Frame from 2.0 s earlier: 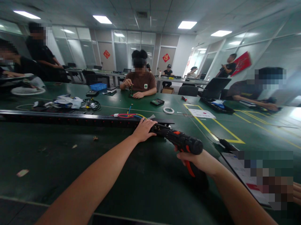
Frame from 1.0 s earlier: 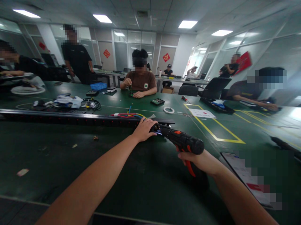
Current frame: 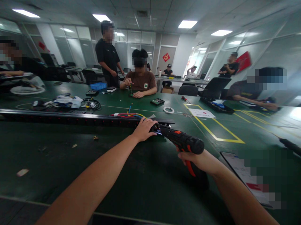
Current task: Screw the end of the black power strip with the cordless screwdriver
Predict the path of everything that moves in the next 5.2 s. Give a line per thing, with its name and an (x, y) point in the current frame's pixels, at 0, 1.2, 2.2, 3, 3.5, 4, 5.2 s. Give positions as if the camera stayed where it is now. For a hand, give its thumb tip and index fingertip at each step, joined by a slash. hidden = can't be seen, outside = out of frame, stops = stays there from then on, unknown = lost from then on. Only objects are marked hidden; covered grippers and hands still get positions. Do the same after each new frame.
right hand: (179, 156)/(179, 152) (179, 154)/(177, 149) (179, 148)/(175, 145) (180, 155)/(179, 152) stops

